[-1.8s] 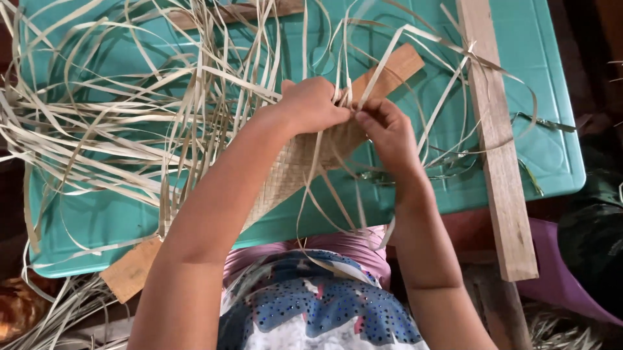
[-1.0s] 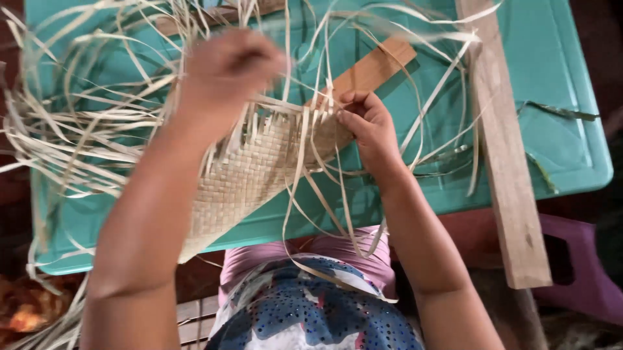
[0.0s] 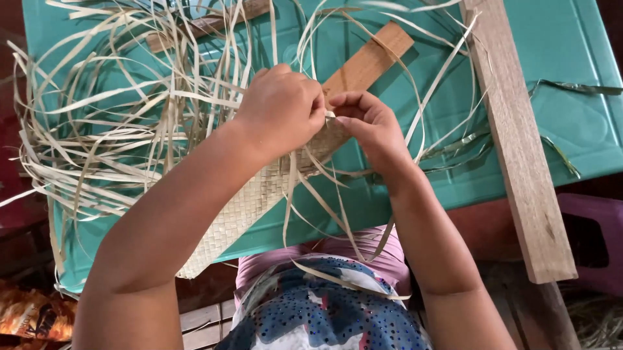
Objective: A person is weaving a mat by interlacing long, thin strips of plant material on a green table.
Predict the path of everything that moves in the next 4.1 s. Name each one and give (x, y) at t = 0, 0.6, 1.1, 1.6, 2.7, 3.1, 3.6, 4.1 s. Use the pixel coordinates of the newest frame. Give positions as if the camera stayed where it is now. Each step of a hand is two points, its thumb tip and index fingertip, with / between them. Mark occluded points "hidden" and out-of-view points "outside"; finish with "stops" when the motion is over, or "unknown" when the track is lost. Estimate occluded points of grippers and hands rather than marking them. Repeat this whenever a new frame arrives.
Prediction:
left hand: (317, 101)/(307, 116) (321, 106)/(313, 112) (326, 103)/(319, 114) (326, 109)/(321, 118) (332, 105)/(321, 115) (336, 106)/(323, 119) (326, 106)/(320, 117) (330, 107)/(328, 110)
right hand: (333, 119)/(334, 98) (335, 117)/(335, 119) stops

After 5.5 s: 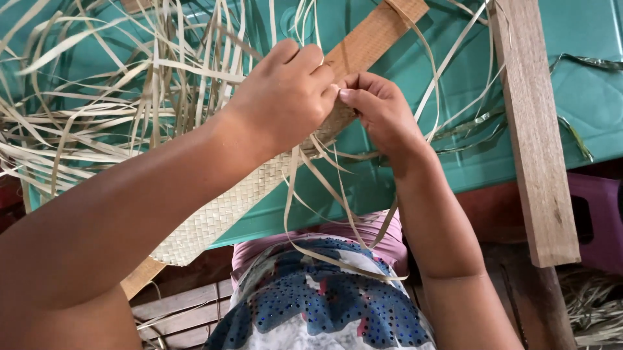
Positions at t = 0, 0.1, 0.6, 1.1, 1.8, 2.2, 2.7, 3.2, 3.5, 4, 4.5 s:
woven straw mat with loose strips: (248, 187) (249, 188) (230, 183) (251, 165) (252, 166) (249, 169) (254, 169) (252, 167) stops
left hand: (315, 84)/(312, 99) (310, 90)/(313, 98) (251, 91)/(253, 95) (322, 94)/(287, 77) (321, 86)/(291, 76) (324, 91)/(297, 90) (331, 95)/(310, 95) (322, 92)/(301, 91) (330, 98)/(307, 93) (322, 90)/(299, 81) (315, 87)/(290, 78)
right hand: (340, 94)/(334, 94) (339, 92)/(335, 94) (341, 89)/(342, 95) (342, 93)/(343, 94) (338, 110)/(341, 100) (343, 86)/(345, 84) (345, 82)/(349, 81) (346, 78)/(346, 82) (344, 78)/(347, 81) (430, 3)/(423, 24) outside

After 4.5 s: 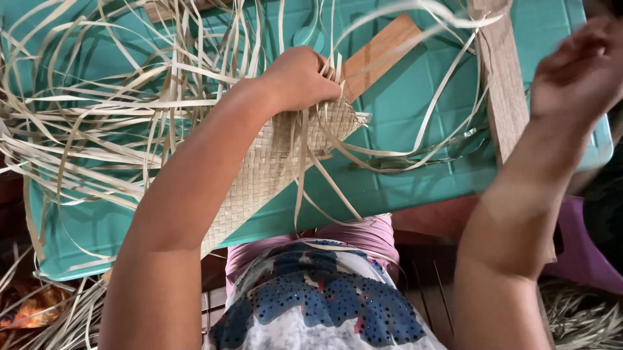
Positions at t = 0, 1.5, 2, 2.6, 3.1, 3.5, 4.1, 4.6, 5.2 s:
woven straw mat with loose strips: (268, 162) (253, 169) (250, 170) (249, 170) (249, 170) (249, 171) (251, 170) (254, 168) (257, 168)
left hand: (327, 95)/(307, 85) (308, 89)/(310, 97) (314, 87)/(309, 105) (323, 91)/(302, 104) (320, 89)/(308, 108) (321, 90)/(310, 105) (317, 88)/(306, 105) (318, 88)/(302, 107) (317, 77)/(308, 103)
right hand: (599, 40)/(589, 34) (333, 97)/(350, 84) (320, 94)/(326, 104) (313, 165)/(300, 168) (320, 135)/(322, 141) (314, 146)/(330, 154) (343, 194)/(310, 176) (325, 136)/(334, 133) (353, 70)/(365, 75)

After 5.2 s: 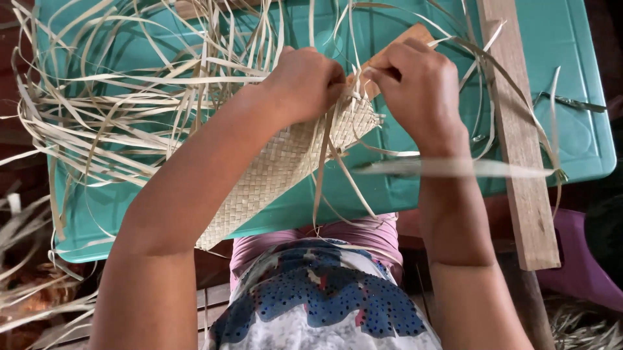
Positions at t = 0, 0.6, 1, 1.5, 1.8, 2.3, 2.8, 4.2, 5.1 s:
left hand: (337, 78)/(326, 102) (342, 86)/(334, 93) (343, 90)/(339, 99) (338, 89)/(322, 98) (344, 89)/(318, 89) (346, 85)/(321, 89) (339, 82)/(332, 98) (347, 90)/(329, 95) (347, 88)/(330, 94)
right hand: (371, 73)/(382, 78) (369, 42)/(371, 54) (353, 67)/(373, 78) (361, 115)/(364, 114) (359, 122)/(359, 138) (342, 123)/(343, 134) (375, 61)/(364, 77) (377, 99)/(380, 97) (358, 82)/(361, 78)

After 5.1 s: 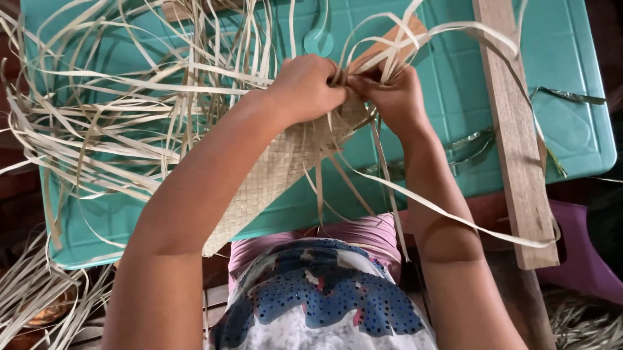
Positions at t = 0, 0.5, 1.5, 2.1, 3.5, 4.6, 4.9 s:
woven straw mat with loose strips: (274, 165) (279, 163) (281, 166) (289, 171) (266, 169) (273, 169) (272, 169)
left hand: (340, 87)/(322, 94) (342, 96)/(326, 100) (339, 89)/(325, 100) (346, 95)/(334, 109) (270, 23)/(282, 26) (347, 91)/(342, 94) (340, 87)/(341, 95)
right hand: (350, 81)/(353, 77) (386, 51)/(433, 43) (378, 112)/(383, 120) outside (354, 95)/(359, 90) (355, 102)/(354, 99) (357, 100)/(355, 98)

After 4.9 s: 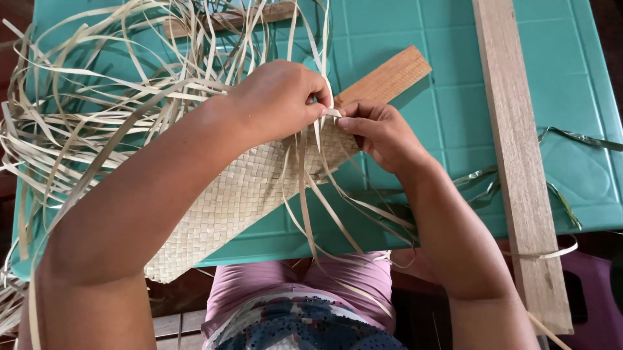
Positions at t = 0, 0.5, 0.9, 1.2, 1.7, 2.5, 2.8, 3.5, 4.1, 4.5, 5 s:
woven straw mat with loose strips: (243, 188) (245, 187) (249, 189) (251, 190) (250, 191) (243, 198) (234, 192) (232, 195) (241, 190) stops
left hand: (320, 106)/(322, 115) (321, 103)/(323, 113) (332, 103)/(330, 112) (331, 104)/(330, 117) (332, 106)/(332, 117) (305, 112)/(314, 119) (178, 52)/(210, 39) (285, 75)/(282, 138) (326, 117)/(318, 121) (330, 115)/(311, 120) (327, 120)/(312, 124)

